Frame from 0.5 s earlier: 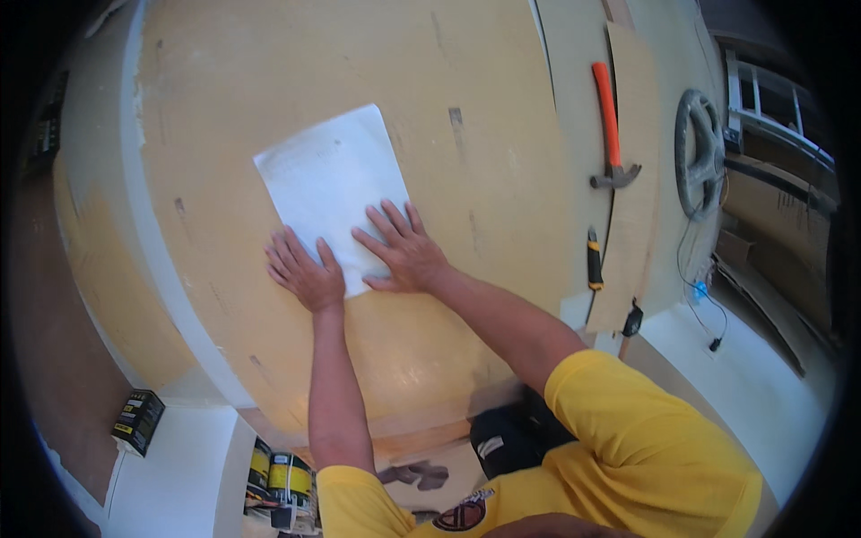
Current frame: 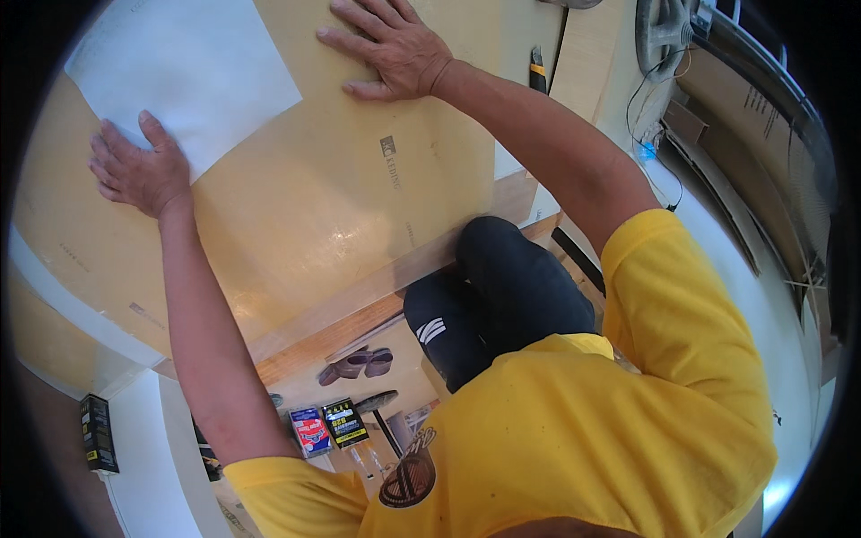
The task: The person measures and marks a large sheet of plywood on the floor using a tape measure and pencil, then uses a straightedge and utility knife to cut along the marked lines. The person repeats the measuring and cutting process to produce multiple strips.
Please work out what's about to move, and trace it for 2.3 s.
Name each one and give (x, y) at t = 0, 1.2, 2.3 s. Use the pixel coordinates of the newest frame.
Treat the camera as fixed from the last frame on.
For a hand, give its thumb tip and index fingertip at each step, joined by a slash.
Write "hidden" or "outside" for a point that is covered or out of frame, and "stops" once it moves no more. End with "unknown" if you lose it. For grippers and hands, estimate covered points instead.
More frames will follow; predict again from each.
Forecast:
white sheet of paper: (182, 70) (181, 73) (201, 83)
left hand: (152, 109)/(108, 119) (165, 110)/(109, 126) (177, 121)/(118, 134)
right hand: (350, 83)/(323, 37) (353, 80)/(324, 37) (362, 98)/(340, 50)

